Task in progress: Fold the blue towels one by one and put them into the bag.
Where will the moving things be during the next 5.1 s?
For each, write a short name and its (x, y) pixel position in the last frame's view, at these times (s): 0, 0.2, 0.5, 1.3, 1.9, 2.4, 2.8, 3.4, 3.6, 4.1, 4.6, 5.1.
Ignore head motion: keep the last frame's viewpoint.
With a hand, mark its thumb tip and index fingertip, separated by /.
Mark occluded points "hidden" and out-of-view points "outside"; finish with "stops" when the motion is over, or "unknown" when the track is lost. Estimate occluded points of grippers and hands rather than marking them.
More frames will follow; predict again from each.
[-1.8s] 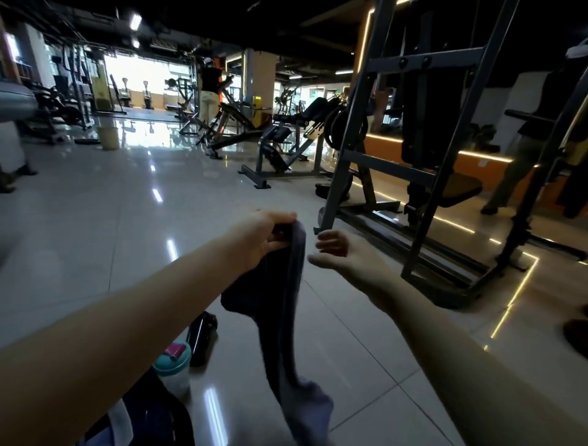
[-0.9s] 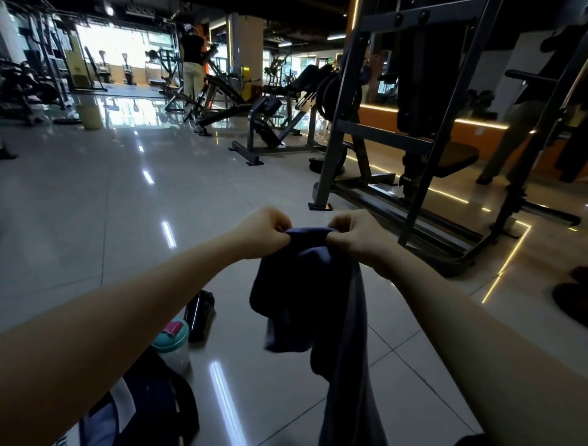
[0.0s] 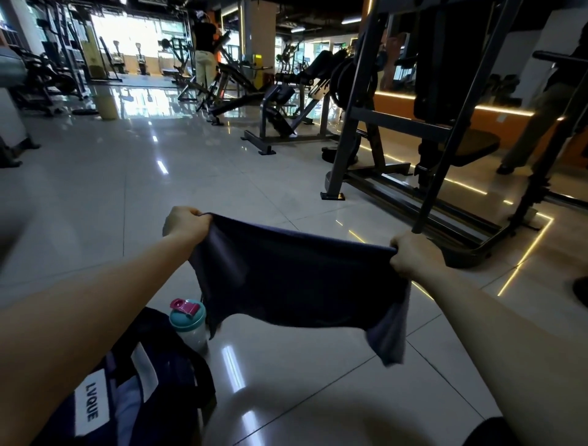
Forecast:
blue Yoga Fitness towel: (301, 278) (304, 298) (291, 300) (266, 270) (285, 298) (297, 319) (266, 301) (288, 333) (279, 329) (272, 318) (294, 300) (329, 257)
left hand: (211, 216)/(210, 224) (219, 214)/(218, 223) (292, 227)/(289, 213) (253, 223)/(249, 229) (265, 248)/(253, 246) (271, 248)/(274, 243) (263, 244)/(265, 237) (268, 245)/(275, 234) (270, 244)/(280, 234) (271, 239)/(280, 227) (284, 255)/(290, 252) (277, 252)/(287, 247)
right hand: (393, 257)/(389, 257) (383, 265)/(375, 269) (334, 250)/(324, 249) (323, 265)/(313, 255) (322, 230)/(313, 220) (308, 243)/(294, 251) (295, 248)/(289, 255) (283, 245)/(283, 250) (279, 245)/(284, 248) (278, 236)/(280, 239) (314, 198)/(317, 203) (347, 170)/(342, 175)

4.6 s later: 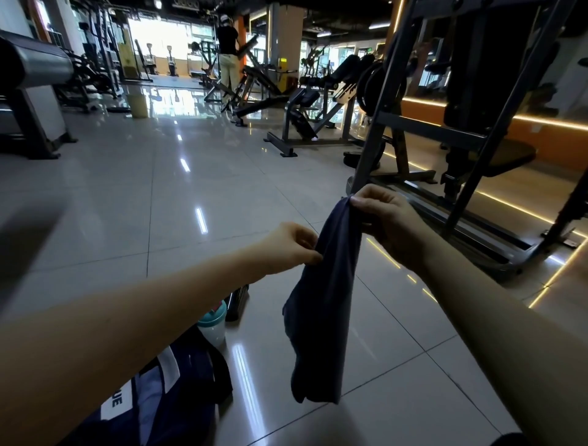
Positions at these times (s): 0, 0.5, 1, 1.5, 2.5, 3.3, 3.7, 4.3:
blue Yoga Fitness towel: (323, 303) (361, 263) (373, 266) (379, 258) (344, 260) (324, 267) (324, 293) (329, 302)
left hand: (314, 258)/(320, 255) (307, 254)/(318, 249) (307, 276)/(320, 276) (338, 299)/(331, 295) (273, 223)/(266, 224) (248, 212)/(255, 219) (242, 249)/(249, 254) (251, 247)/(251, 246)
right hand: (350, 202)/(353, 207) (385, 175)/(380, 180) (405, 166)/(399, 170) (406, 163)/(398, 167) (426, 205)/(423, 207) (413, 221)/(409, 218) (411, 265)/(407, 264) (423, 260)/(421, 260)

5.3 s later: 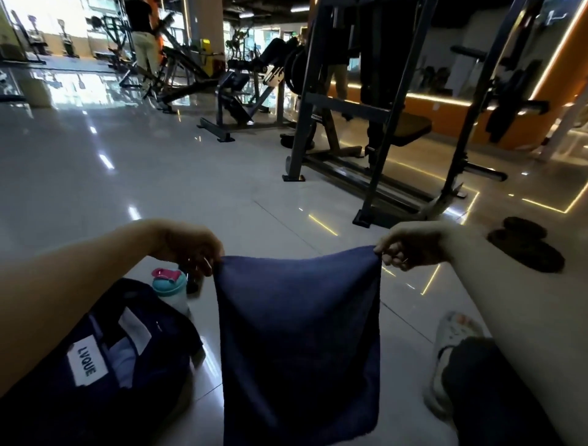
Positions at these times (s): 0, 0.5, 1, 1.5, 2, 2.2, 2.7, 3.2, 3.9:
blue Yoga Fitness towel: (300, 345) (289, 349) (288, 347) (292, 359) (291, 367) (290, 369) (292, 370) (288, 372) (284, 365)
left hand: (219, 266)/(217, 269) (230, 310)/(233, 311) (236, 307)/(238, 307) (244, 364)/(240, 363) (240, 402)/(234, 403) (235, 405)/(232, 401) (246, 361)/(244, 345) (241, 360)/(239, 356) (325, 394)/(311, 363)
right hand: (378, 253)/(380, 256) (333, 293)/(334, 304) (330, 294)/(330, 292) (347, 344)/(347, 344) (350, 372)/(349, 373) (347, 369)/(346, 369) (342, 368)/(348, 366) (326, 342)/(332, 340) (323, 343)/(323, 347)

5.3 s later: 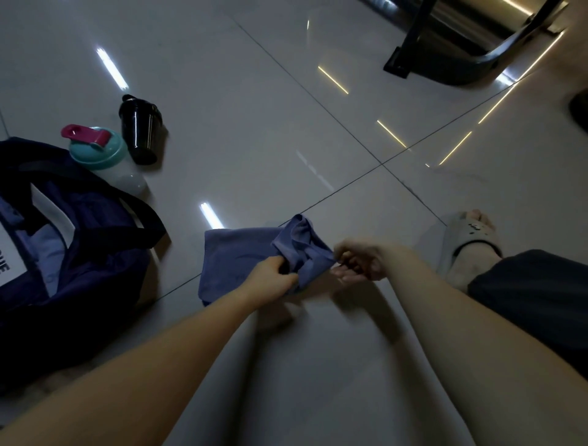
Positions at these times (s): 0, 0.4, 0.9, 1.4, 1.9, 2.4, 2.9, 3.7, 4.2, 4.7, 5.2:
blue Yoga Fitness towel: (265, 259) (270, 266) (273, 266) (282, 265) (280, 266) (283, 263) (282, 264) (257, 195) (254, 241) (270, 295) (273, 286)
left hand: (291, 279)/(288, 281) (317, 295)/(306, 278) (297, 281)/(290, 270) (248, 268)/(225, 241) (260, 254)/(236, 225) (234, 271)/(211, 249) (223, 290)/(212, 289) (211, 166)/(211, 163) (222, 264)/(214, 257) (231, 318)/(232, 313) (237, 263)/(234, 267)
right hand: (335, 262)/(337, 267) (342, 285)/(340, 283) (347, 254)/(351, 246) (323, 261)/(345, 237) (316, 254)/(334, 232) (255, 244)/(255, 215) (242, 250)/(239, 239) (294, 152)/(282, 139) (299, 261)/(301, 262) (309, 299)/(307, 297) (301, 258)/(300, 265)

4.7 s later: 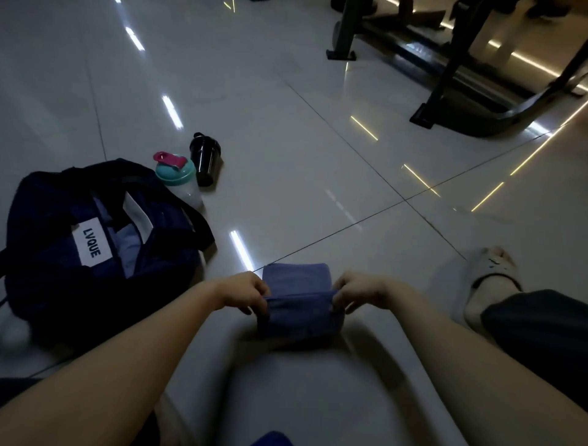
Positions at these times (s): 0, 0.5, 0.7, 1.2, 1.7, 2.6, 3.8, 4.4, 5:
left hand: (264, 314)/(265, 309) (271, 272)/(268, 274) (268, 271)/(264, 276) (267, 264)/(262, 259) (294, 285)/(286, 260) (287, 288)/(286, 275) (280, 304)/(275, 300) (278, 275)/(270, 287) (306, 309)/(310, 287)
right hand: (332, 307)/(330, 305) (326, 273)/(326, 279) (325, 271)/(331, 280) (329, 264)/(336, 268) (305, 291)/(315, 268) (314, 294)/(317, 277) (315, 310)/(325, 302) (326, 280)/(338, 289) (324, 280)/(340, 284)

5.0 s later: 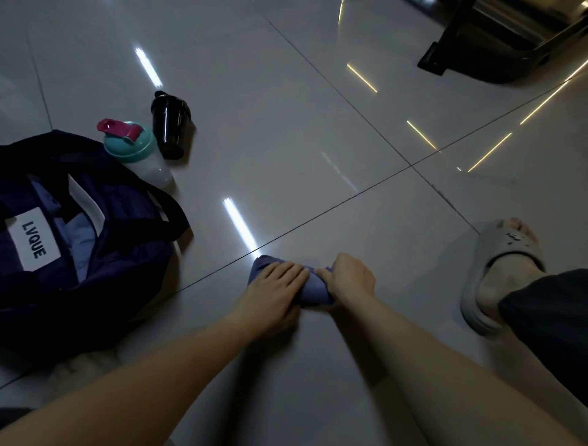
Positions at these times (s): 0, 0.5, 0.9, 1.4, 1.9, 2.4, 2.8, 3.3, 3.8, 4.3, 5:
blue Yoga Fitness towel: (293, 281) (290, 285) (303, 264) (304, 219) (191, 114) outside outside (27, 178) (37, 183) (57, 190) (47, 188)
left hand: (297, 302)/(302, 275) (285, 303)/(295, 268) (288, 286)/(282, 267) (298, 273)/(311, 247) (193, 190)/(213, 156) outside outside (9, 157)/(9, 145) (14, 177)/outside (72, 216)/(54, 170) (73, 210)/(51, 174)
right hand: (318, 267)/(335, 269) (322, 309)/(312, 274) (318, 259)/(324, 260) (326, 146)/(329, 162) outside/(206, 25) outside outside (38, 187)/(53, 180) (57, 173)/(75, 159) (91, 175)/(99, 180) (30, 145)/(36, 127)

